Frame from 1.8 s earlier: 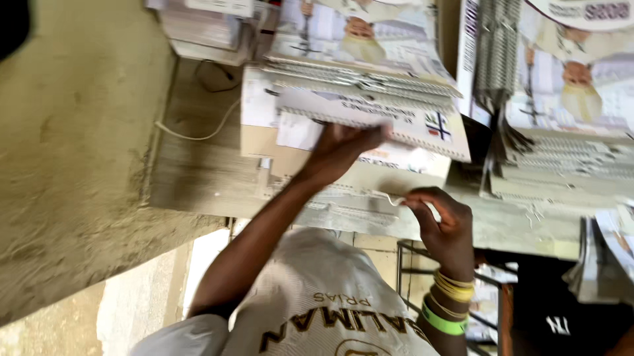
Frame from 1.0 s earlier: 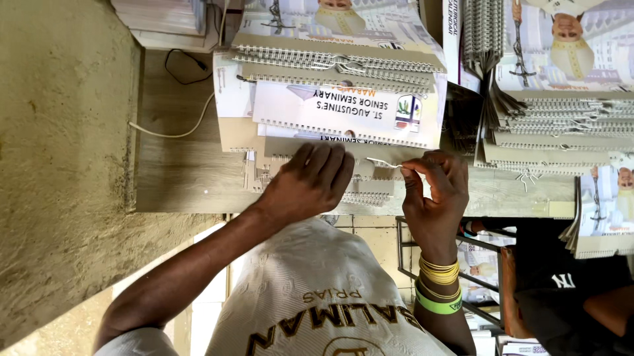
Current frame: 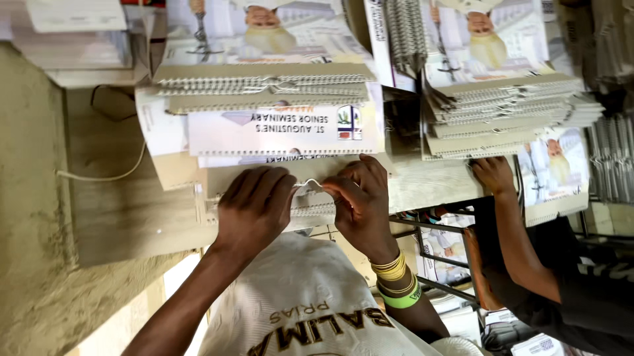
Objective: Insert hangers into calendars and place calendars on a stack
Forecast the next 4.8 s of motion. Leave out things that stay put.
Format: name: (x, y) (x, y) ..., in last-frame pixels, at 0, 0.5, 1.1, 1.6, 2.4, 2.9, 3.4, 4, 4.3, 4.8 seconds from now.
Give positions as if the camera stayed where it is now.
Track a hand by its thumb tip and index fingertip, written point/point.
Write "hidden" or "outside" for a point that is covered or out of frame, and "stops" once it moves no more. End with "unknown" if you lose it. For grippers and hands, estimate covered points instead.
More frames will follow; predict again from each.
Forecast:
spiral-bound calendar with grey card strip: (302, 174) (289, 174) (292, 172) (290, 170) (289, 165) (294, 168) (304, 172) (304, 154) (297, 168) (296, 173)
white wire hanger: (311, 182) (285, 188) (314, 190) (316, 184) hidden hidden (318, 190) (315, 169) (310, 185) (311, 192)
left hand: (293, 182)/(290, 183) (266, 174)/(268, 183) (305, 180)/(306, 185) (302, 169)/(304, 175) (323, 169)/(322, 174) (331, 180)/(333, 186) (290, 175)/(293, 172) (282, 150)/(275, 176) (276, 177)/(275, 198) (264, 202)/(283, 196)
right hand: (328, 183)/(324, 186) (308, 186)/(305, 188) (325, 174)/(323, 178) (325, 170)/(326, 174) (328, 164)/(334, 172) (329, 164)/(336, 174) (327, 171)/(333, 175) (379, 146)/(376, 154) (381, 141)/(378, 148) (385, 150)/(382, 156)

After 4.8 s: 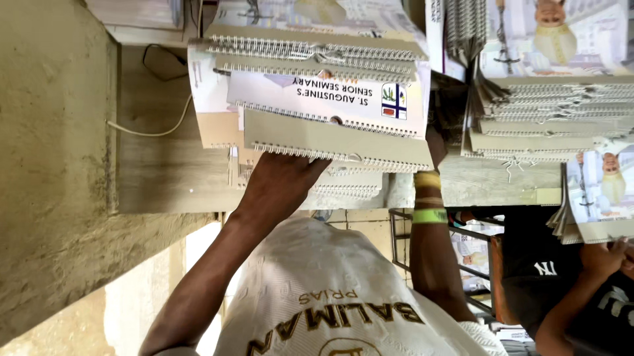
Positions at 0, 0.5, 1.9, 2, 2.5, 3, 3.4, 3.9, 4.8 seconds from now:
spiral-bound calendar with grey card strip: (337, 141) (344, 111) (349, 120) stops
spiral-bound calendar with grey card strip: (362, 160) (362, 160) (343, 154) (344, 148) (353, 146) (350, 141) (347, 139) (350, 140) (358, 135)
white wire hanger: (355, 157) (352, 116) (361, 124) stops
white wire hanger: hidden hidden (338, 152) (342, 149) (377, 156) (378, 153) (373, 151) (377, 151) (375, 141)
left hand: (299, 167)/(319, 164) (293, 144)/(342, 130) (318, 143)/(319, 153) (327, 143)/(322, 153) (362, 146)/(359, 151) (365, 144)/(361, 146) (361, 136)/(355, 149) (380, 153)/(356, 153) (356, 141)/(353, 148)
right hand: (422, 140)/(418, 146) (430, 181)/(428, 185) (352, 156)/(347, 159) (350, 165)/(366, 147) (378, 149)/(377, 153) (376, 145)/(377, 150) (379, 140)/(378, 151) (380, 145)/(386, 148) (386, 135)/(393, 140)

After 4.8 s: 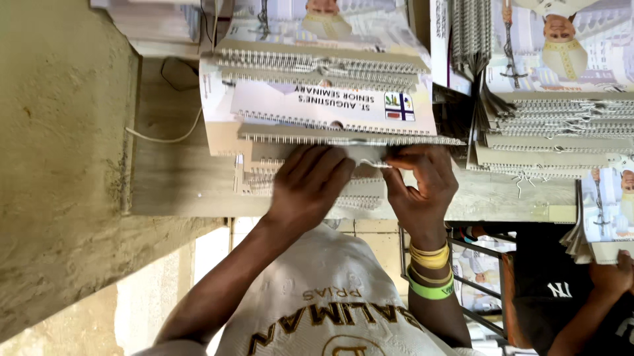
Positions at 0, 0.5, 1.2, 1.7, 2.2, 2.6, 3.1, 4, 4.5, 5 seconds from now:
spiral-bound calendar with grey card strip: (351, 135) (341, 139) (350, 99) (345, 140) stops
spiral-bound calendar with grey card strip: (355, 155) (351, 146) (351, 103) (341, 156) stops
spiral-bound calendar with grey card strip: hidden (361, 169) (361, 169) (350, 170) (342, 175) (343, 176) (340, 179) (332, 167) (340, 158) (339, 157)
white wire hanger: (359, 142) (366, 146) (352, 99) (345, 150) stops
white wire hanger: (368, 162) (363, 152) (346, 103) (354, 160) stops
white wire hanger: hidden hidden (453, 157) hidden hidden hidden (351, 177) (331, 176) (348, 161) (337, 154)
left hand: (350, 161)/(348, 168) (347, 153)/(340, 156) (334, 109)/(329, 104) (306, 175)/(311, 178) (302, 171)/(304, 178) (306, 175)/(314, 176) (305, 172)/(310, 182) (301, 162)/(301, 170) (305, 156)/(304, 159) (309, 152)/(306, 157)
right hand: (383, 154)/(389, 160) (443, 175)/(448, 160) (446, 169)/(446, 176) (404, 159)/(397, 162) (393, 171)/(391, 173) (388, 172)/(385, 174) (364, 179)/(360, 180) (342, 174)/(342, 178) (361, 165)/(358, 169) (354, 156)/(348, 156)

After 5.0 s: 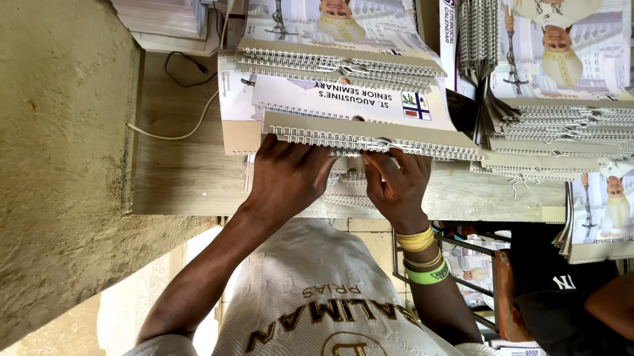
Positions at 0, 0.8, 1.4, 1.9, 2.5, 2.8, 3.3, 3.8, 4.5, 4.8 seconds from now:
spiral-bound calendar with grey card strip: (352, 156) (357, 159) (358, 170) (353, 172) (352, 172) (352, 172) (345, 167) (364, 159) (361, 153) (363, 143)
white wire hanger: (352, 153) (378, 157) (381, 169) (373, 174) (369, 174) (369, 174) (352, 170) (372, 167) (380, 160) (383, 157)
left hand: (330, 151)/(325, 156) (325, 156)/(327, 158) (315, 163)/(322, 180) (313, 162)/(314, 183) (317, 158)/(314, 177) (323, 151)/(313, 178) (323, 153)/(318, 175) (358, 159)/(365, 164) (360, 151)/(360, 164) (373, 143)/(371, 156)
right hand: (369, 156)/(363, 155) (391, 161)/(389, 159) (390, 168)/(393, 166) (382, 177)/(382, 177) (380, 175)/(378, 175) (380, 174)/(378, 173) (359, 169)/(354, 171) (382, 164)/(378, 168) (382, 159)/(377, 167) (389, 152)/(395, 170)

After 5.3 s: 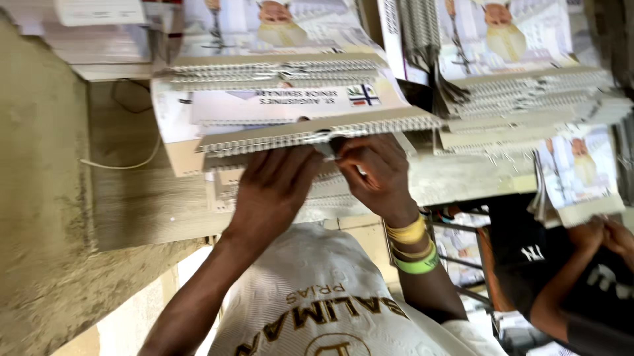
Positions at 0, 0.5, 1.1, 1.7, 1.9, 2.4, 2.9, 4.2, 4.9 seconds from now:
spiral-bound calendar with grey card strip: (319, 129) (316, 119) (316, 124) (324, 128) (322, 129) (303, 143) stops
spiral-bound calendar with grey card strip: (322, 138) (329, 132) (322, 139) (327, 144) (320, 147) (300, 161) stops
spiral-bound calendar with grey card strip: (319, 154) (356, 137) (329, 156) (325, 156) (316, 158) (302, 167) stops
white wire hanger: (323, 133) (344, 135) (332, 141) (317, 142) (311, 143) (303, 155) stops
white wire hanger: (329, 158) (367, 142) (336, 162) (312, 160) (303, 163) (301, 169) stops
white wire hanger: hidden hidden hidden hidden (340, 139) (331, 167) (319, 168) (332, 160) (337, 154)
left hand: (320, 162)/(317, 164) (305, 140)/(296, 146) (297, 144)/(288, 145) (301, 182)/(301, 188) (280, 172)/(289, 167) (286, 169)/(295, 169) (266, 164)/(275, 171) (307, 161)/(312, 170) (316, 157)/(311, 172)
right hand: (338, 152)/(341, 168) (402, 165)/(400, 157) (401, 149)/(408, 147) (357, 134)/(353, 139) (354, 141)/(345, 146) (350, 171)/(343, 173) (332, 171)/(326, 176) (336, 159)/(334, 160) (338, 154)/(336, 157)

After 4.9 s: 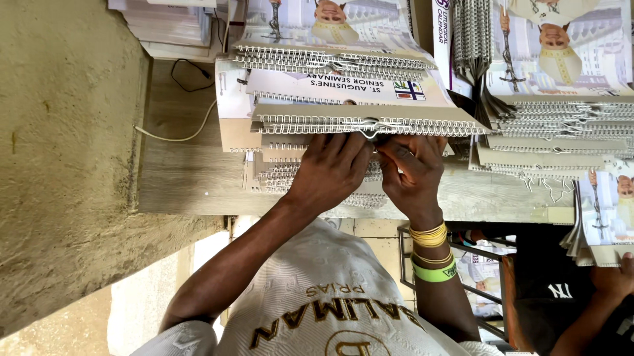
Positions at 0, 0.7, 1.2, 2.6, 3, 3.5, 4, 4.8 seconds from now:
spiral-bound calendar with grey card strip: (367, 116) (367, 116) (367, 116) (369, 108) (356, 119) (363, 130) stops
spiral-bound calendar with grey card strip: (369, 126) (369, 126) (369, 126) (373, 122) (361, 134) (366, 146) stops
spiral-bound calendar with grey card strip: (369, 132) (369, 132) (369, 132) (373, 127) (361, 140) (366, 152) stops
spiral-bound calendar with grey card strip: (357, 145) (356, 147) (359, 144) (355, 143) (359, 148) (365, 156) stops
white wire hanger: (369, 122) (369, 122) (369, 122) (377, 117) (361, 130) (369, 142) stops
white wire hanger: (369, 134) (369, 134) (369, 134) (377, 128) (361, 140) (366, 152) stops
white wire hanger: (375, 150) hidden hidden (360, 142) (360, 150) (364, 155) stops
white wire hanger: hidden hidden hidden hidden hidden (387, 155) (374, 160) (376, 160)
left hand: (361, 145)/(353, 160) (356, 146)/(355, 158) (361, 142)/(357, 156) (378, 140)/(383, 134) (338, 155)/(358, 153) (315, 161)/(330, 153) (312, 162)/(321, 161) (331, 153)/(325, 165)
right hand: (379, 149)/(377, 151) (377, 152)/(375, 153) (377, 150)/(377, 153) (423, 138)/(425, 141) (459, 156)/(457, 165) (391, 155)/(390, 156) (377, 156)/(375, 156) (389, 160)/(384, 163)

